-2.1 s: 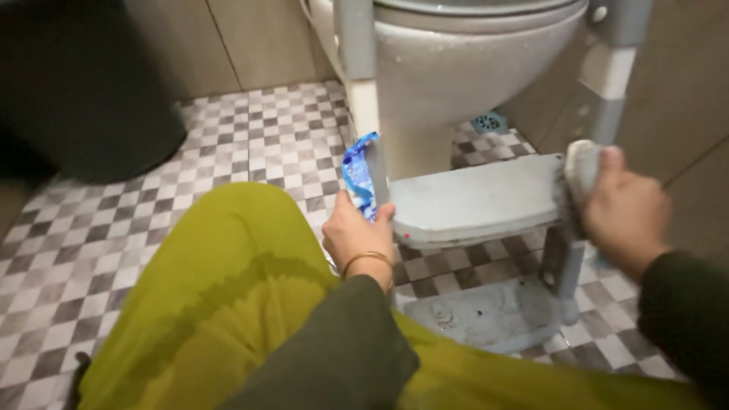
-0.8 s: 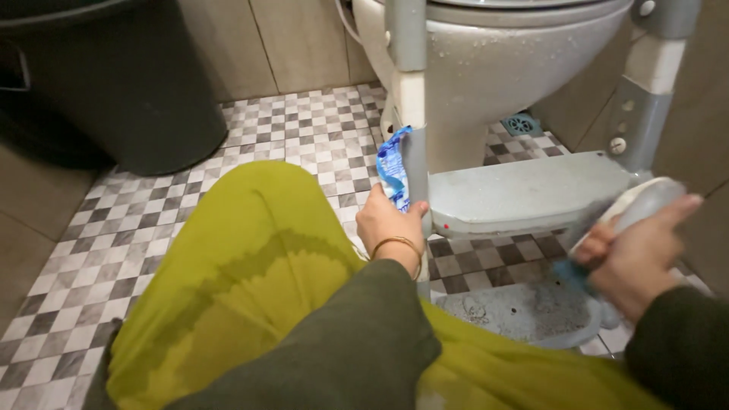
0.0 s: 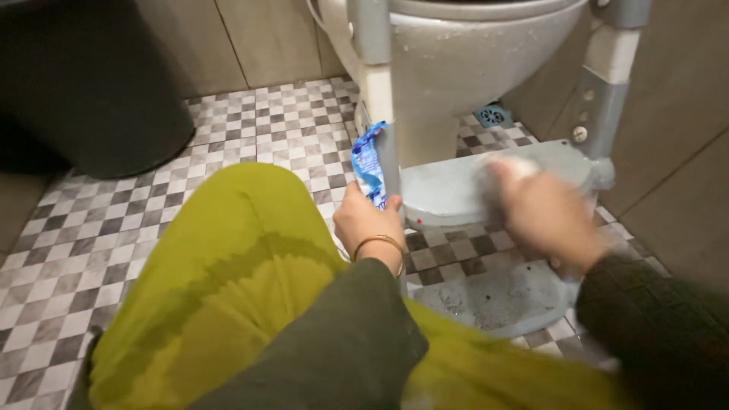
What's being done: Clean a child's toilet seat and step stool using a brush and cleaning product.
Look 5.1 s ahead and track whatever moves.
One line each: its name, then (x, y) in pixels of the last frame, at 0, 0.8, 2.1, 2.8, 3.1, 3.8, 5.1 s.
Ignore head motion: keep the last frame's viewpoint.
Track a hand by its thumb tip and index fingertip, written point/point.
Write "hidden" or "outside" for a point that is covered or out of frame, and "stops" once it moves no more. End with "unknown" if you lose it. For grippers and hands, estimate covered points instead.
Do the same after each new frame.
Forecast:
white and grey scrub brush with blue tuft: (515, 188) (466, 197) (419, 187) (411, 231) (364, 170) (380, 147) (527, 186)
blue and white cleaning product sachet: (369, 165) (364, 167) (324, 207) (301, 214) (289, 217) (280, 231) (354, 167)
left hand: (400, 200)/(368, 197) (404, 199)/(374, 196) (370, 224)/(339, 231) (357, 227)/(323, 236) (342, 228)/(316, 240) (329, 238)/(303, 249) (406, 181)/(381, 188)
right hand: (509, 174)/(520, 197) (448, 211)/(455, 207) (431, 139)/(420, 191) (426, 184)/(425, 238) (336, 185)/(369, 188) (337, 175)/(385, 187) (492, 193)/(483, 214)

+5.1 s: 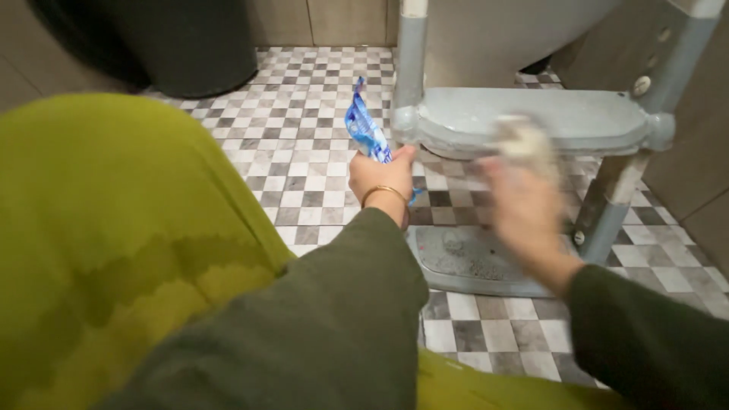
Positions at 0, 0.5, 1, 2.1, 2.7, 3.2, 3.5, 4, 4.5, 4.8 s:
white and grey scrub brush with blue tuft: (526, 159) (488, 159) (485, 98) (440, 206) (390, 138) (388, 154) (393, 153) (374, 120) (416, 154) (355, 112)
blue and white cleaning product sachet: (367, 128) (350, 128) (344, 124) (287, 166) (280, 175) (279, 175) (287, 172) (288, 172) (295, 176) (297, 180)
left hand: (414, 146)/(390, 152) (399, 146)/(376, 156) (394, 136)/(375, 147) (319, 171)/(304, 180) (315, 185)/(310, 193) (319, 184)/(308, 193) (324, 185)/(312, 191) (329, 185)/(315, 193) (326, 190)/(315, 197) (333, 192)/(319, 200)
right hand: (489, 161)/(481, 185) (463, 172)/(470, 212) (453, 95)/(485, 139) (401, 191)/(437, 209) (360, 128)/(391, 142) (371, 159)/(406, 161) (378, 165)/(410, 167) (352, 138)/(389, 145) (388, 171)/(426, 170) (340, 136)/(379, 142)

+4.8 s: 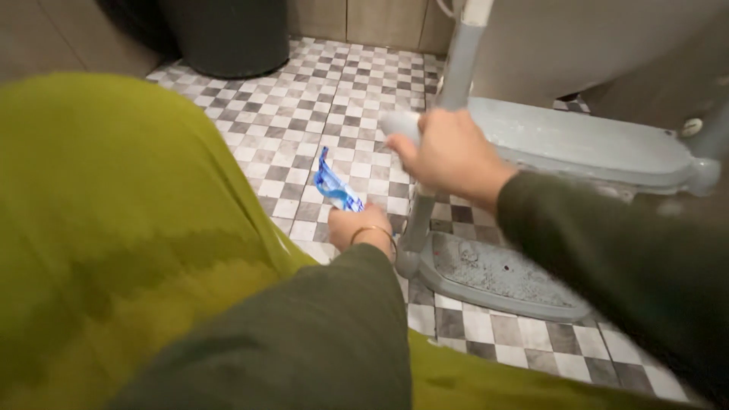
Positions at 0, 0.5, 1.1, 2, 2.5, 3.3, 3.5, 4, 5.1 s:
white and grey scrub brush with blue tuft: (412, 131) (443, 148) (451, 163) (575, 238) (664, 286) (691, 227) (692, 215) (719, 226) (634, 171)
blue and white cleaning product sachet: (336, 187) (325, 191) (334, 196) (326, 197) (403, 217) stops
left hand: (370, 204)/(354, 210) (362, 206)/(350, 214) (365, 211)/(352, 217) (364, 209)/(333, 218) (490, 176)/(481, 190) (479, 179)/(475, 185) (482, 173)/(482, 182) (492, 178)/(493, 191) (502, 182)/(498, 196)
right hand: (395, 152)/(429, 163) (423, 156)/(446, 168) (421, 148)/(459, 161) (557, 199)/(575, 240) (694, 238)/(671, 276) outside/(702, 208) outside/(707, 212) outside/(725, 206) (644, 148)/(647, 188)

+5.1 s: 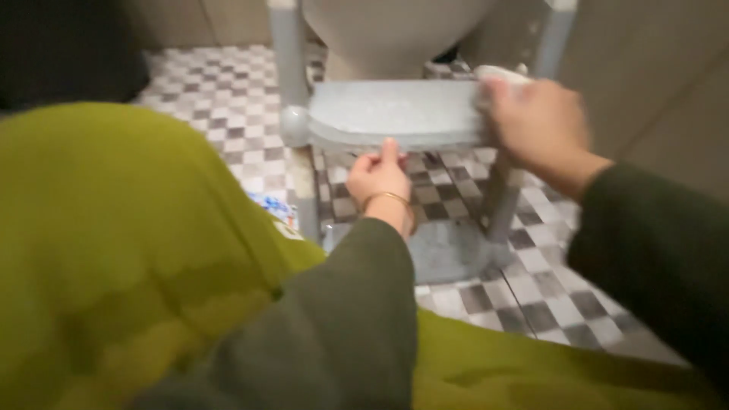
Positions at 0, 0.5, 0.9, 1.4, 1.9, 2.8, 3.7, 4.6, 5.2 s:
white and grey scrub brush with blue tuft: (501, 102) (558, 119) (536, 183) (540, 141) (542, 69) (536, 25) (506, 60) (444, 246) (384, 219)
left hand: (400, 139)/(401, 154) (397, 133)/(401, 146) (403, 134)/(407, 149) (399, 134)/(401, 146) (408, 130)/(407, 151) (387, 136)/(388, 150) (381, 130)/(383, 144) (323, 231)/(310, 245) (325, 222)/(310, 214)
right hand: (501, 79)/(517, 116) (622, 78)/(579, 129) (583, 130)/(553, 180) (569, 71)/(550, 125) (513, 59)/(541, 70) (473, 43)/(495, 33) (471, 35)/(502, 66) (437, 230)/(451, 245) (368, 226)/(396, 226)

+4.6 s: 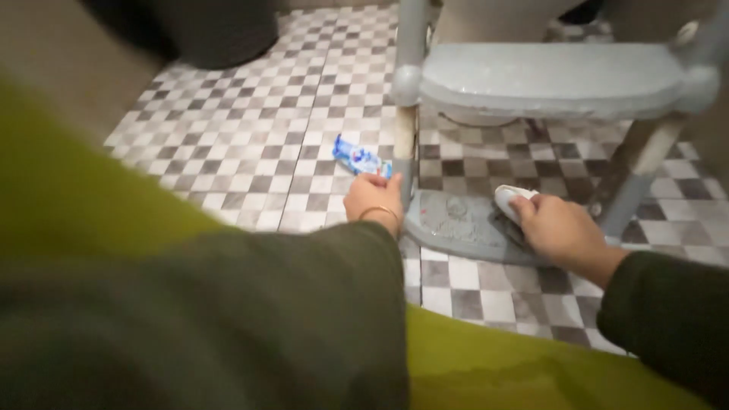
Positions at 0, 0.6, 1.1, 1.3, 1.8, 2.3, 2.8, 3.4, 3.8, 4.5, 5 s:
white and grey scrub brush with blue tuft: (519, 212) (461, 174) (455, 178) (536, 172) (469, 180) (445, 173) (426, 212) (517, 173) (555, 177) (469, 196) (465, 190)
left hand: (397, 176)/(382, 188) (399, 168)/(386, 159) (395, 166)/(387, 165) (393, 164)/(385, 165) (397, 165)/(390, 166) (403, 168)/(395, 167) (404, 162)/(397, 159) (404, 160)/(394, 157) (402, 158)/(391, 155) (411, 160)/(397, 155) (413, 163)/(398, 159)
right hand: (517, 193)/(527, 213) (444, 177)/(471, 184) (450, 174)/(479, 198) (509, 162)/(533, 195) (445, 179)/(474, 198) (462, 131)/(457, 159) (461, 155)/(440, 180) (512, 156)/(527, 192) (523, 170)/(547, 205) (437, 203)/(466, 220) (432, 216)/(472, 220)

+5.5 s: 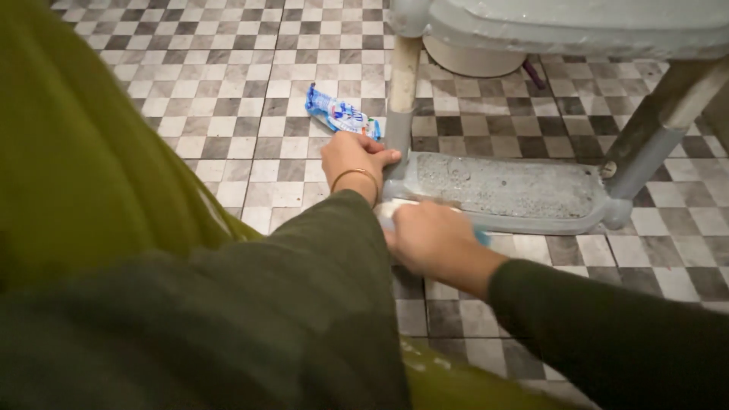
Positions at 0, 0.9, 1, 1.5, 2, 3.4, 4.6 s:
white and grey scrub brush with blue tuft: (421, 216) (540, 244) (488, 223) (505, 221) (478, 160) (443, 125) (404, 128)
left hand: (393, 155)/(376, 153) (420, 166)/(379, 145) (420, 168)/(382, 146) (416, 176)/(380, 151) (416, 196)/(385, 159) (411, 197)/(384, 159) (411, 192)/(384, 156)
right hand: (375, 232)/(417, 240) (538, 201)/(540, 245) (489, 217)/(503, 247) (485, 217)/(506, 252) (489, 108)/(488, 154) (474, 105)/(463, 124) (374, 106)/(415, 141)

